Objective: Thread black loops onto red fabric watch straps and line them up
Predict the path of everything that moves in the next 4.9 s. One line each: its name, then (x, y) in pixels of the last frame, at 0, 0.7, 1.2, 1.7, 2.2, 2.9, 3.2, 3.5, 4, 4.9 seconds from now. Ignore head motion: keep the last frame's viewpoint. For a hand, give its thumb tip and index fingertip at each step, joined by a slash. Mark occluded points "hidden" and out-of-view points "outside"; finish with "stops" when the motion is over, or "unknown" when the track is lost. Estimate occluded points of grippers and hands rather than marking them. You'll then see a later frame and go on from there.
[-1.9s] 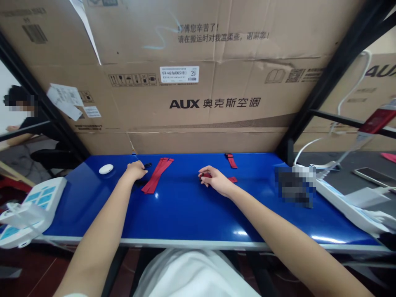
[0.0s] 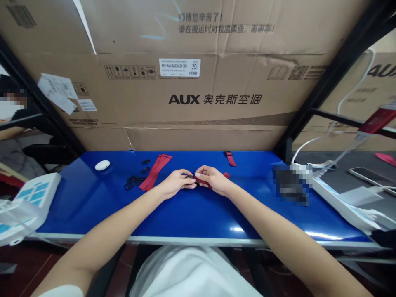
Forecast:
red fabric watch strap: (202, 181) (199, 179) (200, 173) (200, 173) (200, 173) (196, 175) (194, 176) (193, 176) (195, 178) (195, 170)
black strap buckle: hidden hidden hidden hidden (132, 175) (189, 174) (195, 176) hidden hidden (184, 171)
left hand: (197, 180)/(192, 175) (196, 180)/(189, 174) (184, 173)/(186, 168) (147, 163)/(147, 159) (134, 184)/(137, 178) (191, 175)/(190, 171) (193, 177)/(192, 174) (196, 179)/(196, 176) (193, 179)/(195, 176) (185, 172)/(185, 168)
right hand: (195, 175)/(197, 175) (197, 173)/(197, 176) (199, 172)/(200, 173) (199, 173)/(200, 173) (200, 172)/(201, 173) (196, 174)/(197, 175) (196, 174)/(196, 175) (195, 174)/(197, 175) (197, 177)/(201, 178) (207, 171)/(206, 169)

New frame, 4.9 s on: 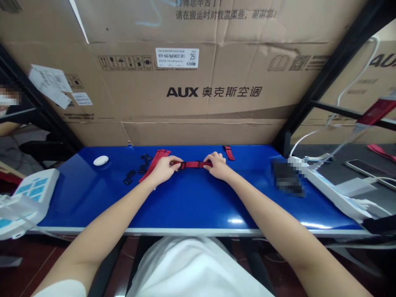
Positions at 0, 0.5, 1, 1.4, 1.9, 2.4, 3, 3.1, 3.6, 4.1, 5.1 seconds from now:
red fabric watch strap: (194, 164) (189, 167) (193, 171) (193, 174) (189, 167) (189, 165) (192, 167) (192, 165) (195, 167) (193, 166) (192, 165)
black strap buckle: (183, 165) hidden hidden hidden hidden (193, 166) (199, 167) (200, 165) (201, 168) (196, 162) (192, 157)
left hand: (184, 166)/(183, 162) (190, 164)/(186, 166) (195, 169)/(189, 166) (197, 173)/(193, 172) (195, 173)/(196, 163) (194, 171)/(195, 162) (195, 172)/(190, 164) (194, 172)/(189, 163) (192, 169)/(187, 165) (190, 173)/(193, 171) (186, 170)/(186, 162)
right hand: (206, 165)/(205, 163) (195, 173)/(192, 168) (193, 170)/(196, 174) (194, 175)/(199, 177) (194, 166)/(196, 170) (196, 167)/(196, 169) (193, 172)/(191, 162) (194, 171)/(191, 162) (193, 173)/(190, 165) (200, 166)/(195, 155) (199, 170)/(199, 160)

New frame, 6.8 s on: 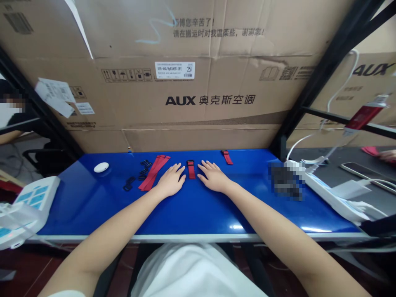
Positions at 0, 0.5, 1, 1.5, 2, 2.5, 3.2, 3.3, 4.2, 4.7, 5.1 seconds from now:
red fabric watch strap: (191, 170) (191, 168) (221, 155) stops
red fabric watch strap: (156, 171) (163, 162) (163, 163) (194, 167) (192, 180) (197, 180) (192, 176) stops
black strap buckle: (191, 163) (190, 163) (219, 151) stops
small black loop: hidden hidden hidden hidden hidden (148, 167) hidden hidden hidden (184, 174) (183, 171)
left hand: (186, 175)/(185, 167) (163, 167)/(156, 162) (157, 169)/(152, 166) (183, 176)/(186, 177) (149, 163)/(146, 165) (152, 167)/(150, 167) (185, 169)/(178, 171) (185, 167)/(179, 172) (188, 170)/(181, 175) (186, 171)/(182, 171) (185, 170)/(184, 167)

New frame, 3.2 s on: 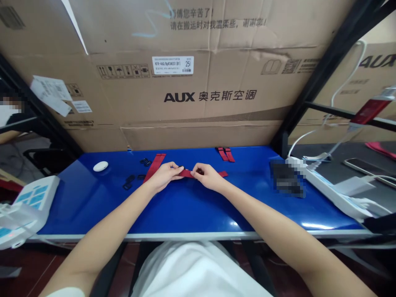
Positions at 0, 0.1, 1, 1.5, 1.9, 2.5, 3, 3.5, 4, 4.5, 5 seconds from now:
red fabric watch strap: (192, 174) (192, 173) (193, 174) (195, 173) (195, 173) (194, 174) (194, 168) (201, 165) (193, 173) stops
black strap buckle: hidden hidden hidden hidden hidden hidden hidden (139, 172) (178, 168) (185, 173) (190, 174)
left hand: (185, 167)/(177, 169) (184, 165)/(178, 171) (187, 169)/(181, 173) (186, 169)/(181, 170) (184, 168)/(184, 165) (187, 173)/(188, 168) (185, 172)/(184, 167) (144, 179)/(144, 175) (180, 168)/(180, 165) (187, 172)/(188, 168) (189, 175)/(190, 171)
right hand: (192, 172)/(195, 175) (193, 172)/(195, 175) (197, 174)/(198, 177) (198, 172)/(199, 175) (196, 172)/(199, 174) (195, 172)/(197, 174) (195, 167)/(197, 169) (199, 163)/(202, 164) (193, 172)/(196, 173) stops

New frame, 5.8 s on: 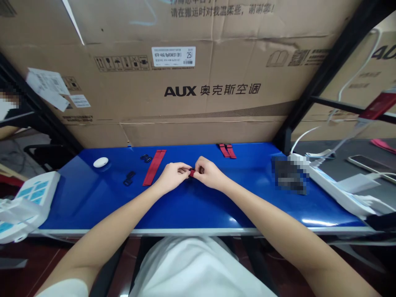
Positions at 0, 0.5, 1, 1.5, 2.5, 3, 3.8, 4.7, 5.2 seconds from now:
black strap buckle: (191, 171) (192, 172) (184, 167) hidden hidden hidden (199, 168) (201, 170) (203, 168)
left hand: (191, 174)/(193, 169) (190, 175)/(190, 169) (181, 166)/(181, 168) (189, 165)/(185, 167) (194, 171)/(192, 170) (194, 176)/(194, 167) (194, 174)/(190, 165) (192, 169)/(188, 166) (185, 167)/(182, 164)
right hand: (193, 172)/(199, 174) (199, 166)/(197, 160) (203, 169)/(203, 164) (193, 169)/(199, 174) (195, 176)/(199, 180) (194, 172)/(198, 174) (192, 174)/(189, 163) (192, 174)/(191, 167) (198, 173)/(195, 167)

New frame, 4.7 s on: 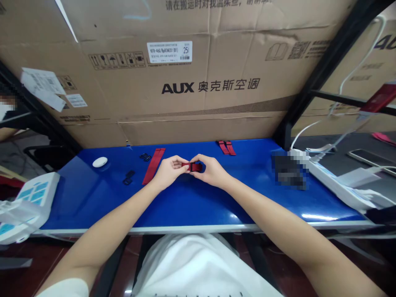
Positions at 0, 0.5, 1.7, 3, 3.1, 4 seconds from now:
black strap buckle: (200, 167) (202, 166) (186, 154) stops

